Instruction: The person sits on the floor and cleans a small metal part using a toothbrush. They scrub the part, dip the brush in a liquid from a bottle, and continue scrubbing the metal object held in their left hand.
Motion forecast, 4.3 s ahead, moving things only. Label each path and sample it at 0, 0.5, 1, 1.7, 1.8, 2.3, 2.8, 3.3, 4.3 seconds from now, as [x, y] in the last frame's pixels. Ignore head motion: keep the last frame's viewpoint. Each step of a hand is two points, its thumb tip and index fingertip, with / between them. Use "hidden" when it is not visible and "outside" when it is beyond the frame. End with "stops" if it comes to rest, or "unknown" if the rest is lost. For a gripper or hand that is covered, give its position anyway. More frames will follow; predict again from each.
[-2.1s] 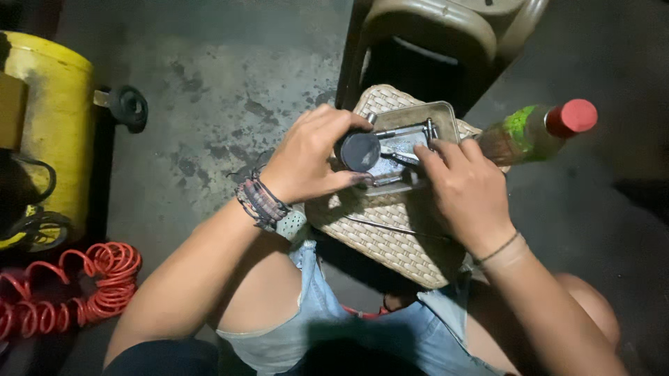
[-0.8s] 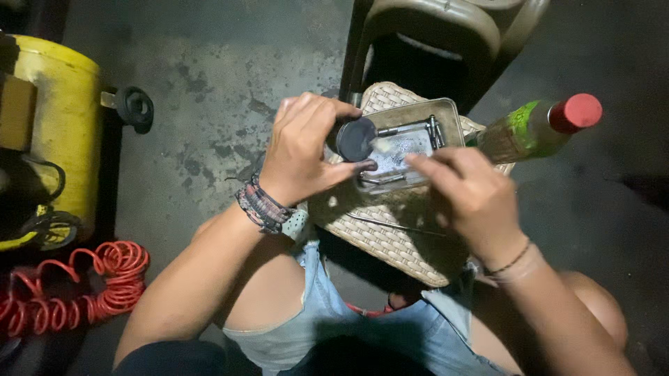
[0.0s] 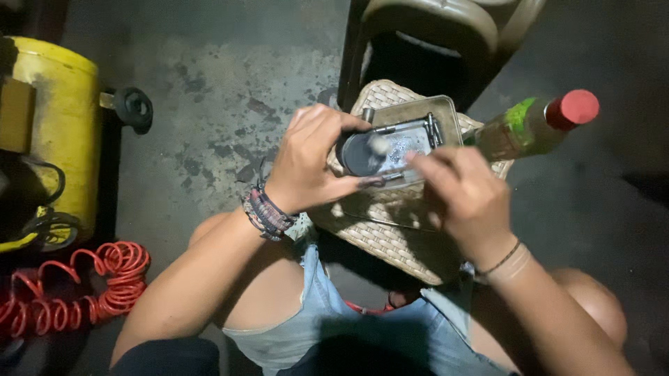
dark round metal piston: [361, 154] [358, 155] [359, 160] [359, 165] [361, 169] [361, 169] [361, 172] [361, 165] [358, 162]
purple and white toothbrush: [410, 157] [399, 173] [399, 174] [392, 190] [405, 169] [398, 179] [403, 173] [416, 157] [402, 190]
left hand: [379, 176]/[364, 131] [374, 177]/[360, 132] [377, 182]/[361, 136] [375, 187]/[363, 141] [379, 197]/[367, 145] [379, 191]/[369, 145] [377, 196]/[369, 150] [378, 191]/[366, 139] [376, 189]/[367, 141]
right hand: [418, 192]/[417, 158] [422, 218]/[405, 173] [416, 187]/[399, 174] [399, 205]/[386, 191] [411, 180]/[401, 167] [405, 188]/[392, 175] [416, 191]/[408, 175] [436, 186]/[421, 159] [418, 184]/[407, 175]

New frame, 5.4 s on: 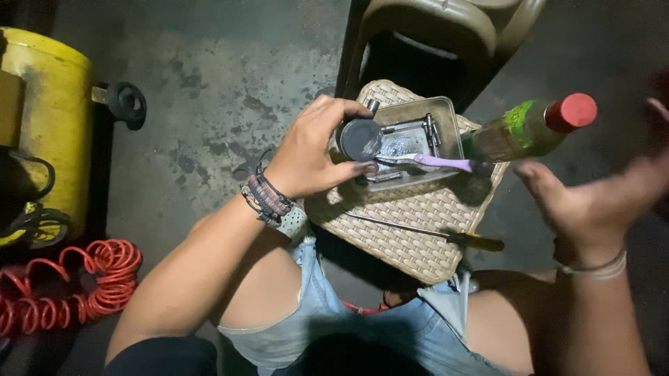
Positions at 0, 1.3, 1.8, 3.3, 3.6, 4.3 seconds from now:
dark round metal piston: [360, 140] [377, 155] stops
plastic bottle with red cap and green label: [523, 129] [495, 194] [494, 194] [486, 203] [492, 200] [496, 197]
left hand: [378, 165]/[366, 116] [371, 170]/[387, 135] [371, 171]/[386, 135] [369, 176]/[387, 140] stops
right hand: [525, 170]/[651, 100] [467, 207]/[461, 146] [471, 208]/[460, 147] [462, 229]/[448, 157] [463, 224]/[454, 152] [467, 214]/[462, 146]

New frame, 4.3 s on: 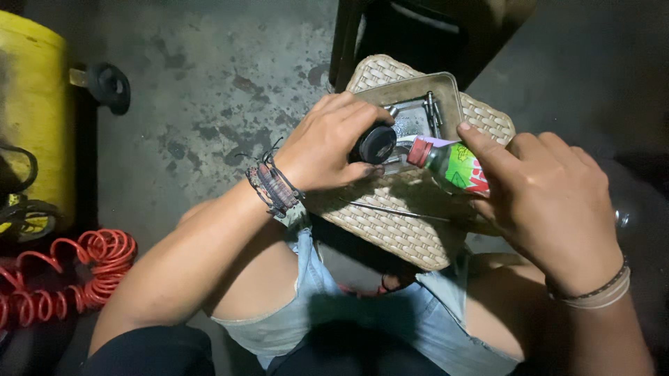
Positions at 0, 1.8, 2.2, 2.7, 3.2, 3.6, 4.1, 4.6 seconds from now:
dark round metal piston: [375, 144] [352, 109] [347, 110] [352, 111] [359, 125] [369, 140] [355, 127] [367, 139]
purple and white toothbrush: [436, 141] [417, 139] [412, 144] [419, 147] [395, 153] [389, 150] [401, 153] [392, 147]
plastic bottle with red cap and green label: [502, 182] [536, 108] stops
left hand: [371, 162]/[386, 121] [373, 136]/[358, 84] [368, 139]/[354, 83] [375, 137]/[356, 85] [382, 153]/[367, 104] [390, 165]/[376, 109] [375, 155]/[366, 103] [378, 162]/[375, 114]
right hand: [470, 200]/[466, 128] [426, 179]/[412, 156] [419, 164]/[415, 154] [431, 166]/[426, 141] [423, 161]/[396, 145] [403, 169]/[388, 145] [418, 164]/[398, 145] [411, 166]/[391, 145]

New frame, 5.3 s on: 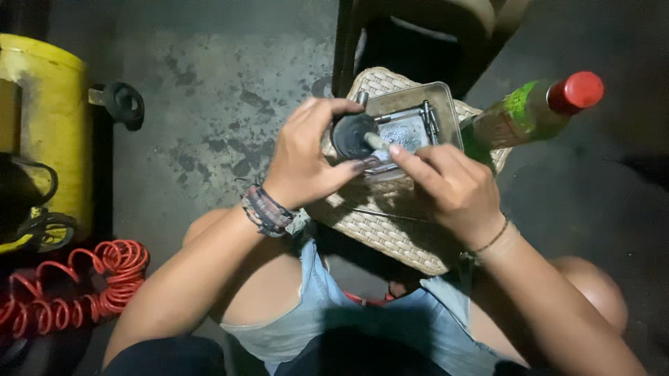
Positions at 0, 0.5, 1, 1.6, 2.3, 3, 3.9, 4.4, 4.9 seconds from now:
dark round metal piston: [354, 136] [368, 148] [350, 136] [352, 135] [360, 140] [365, 145] [371, 151] [367, 138] [382, 149]
purple and white toothbrush: [394, 150] [387, 163] [388, 162] [392, 157] [386, 162] [390, 150] [388, 158] [402, 143] [412, 156]
left hand: [372, 160]/[363, 116] [372, 170]/[369, 125] [367, 161]/[357, 113] [365, 160]/[356, 113] [373, 165]/[364, 118] [376, 166]/[367, 117] [380, 168]/[372, 123] [373, 161]/[374, 115] [391, 172]/[396, 126]
right hand: [411, 172]/[391, 151] [398, 177]/[376, 158] [405, 177]/[386, 158] [408, 174]/[388, 154] [407, 175]/[388, 156] [409, 168]/[390, 150] [405, 170]/[386, 155] [427, 165]/[402, 144] [428, 174]/[407, 160]

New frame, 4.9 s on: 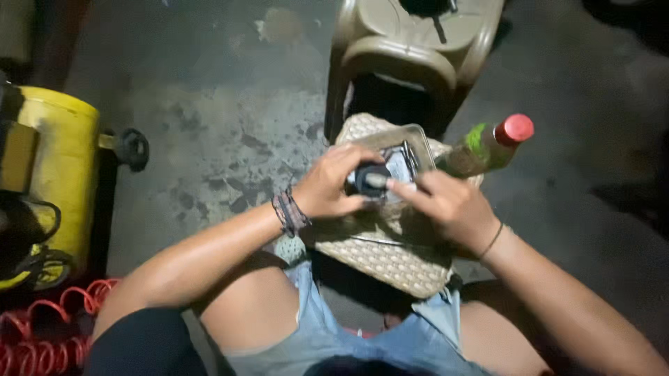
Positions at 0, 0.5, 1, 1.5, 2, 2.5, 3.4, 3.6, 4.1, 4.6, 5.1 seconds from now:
purple and white toothbrush: [398, 186] [399, 200] [400, 185] [396, 197] [404, 181] [401, 185] [405, 183] [396, 193] [418, 178] [396, 180] [383, 191]
right hand: [413, 202]/[394, 190] [416, 207]/[391, 197] [417, 203]/[395, 188] [415, 209]/[393, 195] [421, 199]/[398, 181] [415, 199]/[394, 186] [417, 200]/[396, 187] [411, 203]/[390, 193] [423, 198]/[408, 177] [414, 198]/[394, 181] [408, 199]/[387, 185]

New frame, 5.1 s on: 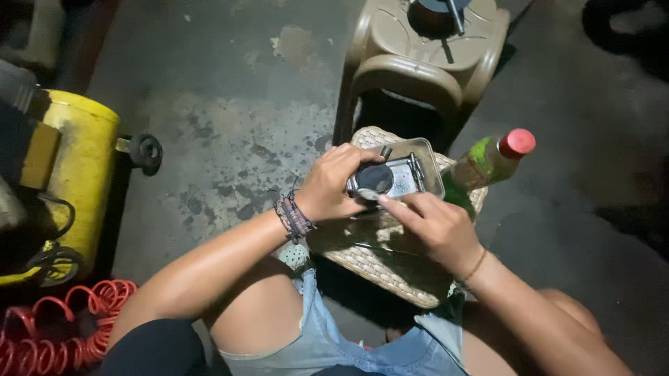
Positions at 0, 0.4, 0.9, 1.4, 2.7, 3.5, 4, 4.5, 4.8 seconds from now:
dark round metal piston: [373, 180] [369, 181] [367, 178] [365, 176] [365, 175] [359, 173] [358, 169] [356, 170] [365, 181]
purple and white toothbrush: [389, 201] [403, 185] [392, 199] [399, 192] [409, 182] [420, 199] stops
screwdriver with yellow handle: [418, 256] [418, 256] [418, 256] [418, 256] [418, 256] [418, 256] [428, 259] [434, 237] [455, 231]
left hand: [383, 197]/[381, 161] [382, 200]/[378, 162] [378, 195]/[372, 159] [380, 193]/[366, 157] [378, 194]/[366, 157] [371, 192]/[360, 155] [370, 190]/[365, 147] [368, 190]/[364, 151] [376, 198]/[375, 161]
right hand: [412, 209]/[392, 195] [418, 205]/[401, 187] [411, 212]/[393, 194] [415, 227]/[403, 191] [417, 209]/[403, 184] [403, 208]/[391, 199] [377, 248]/[377, 250] [394, 234]/[386, 219] [415, 214]/[393, 197]

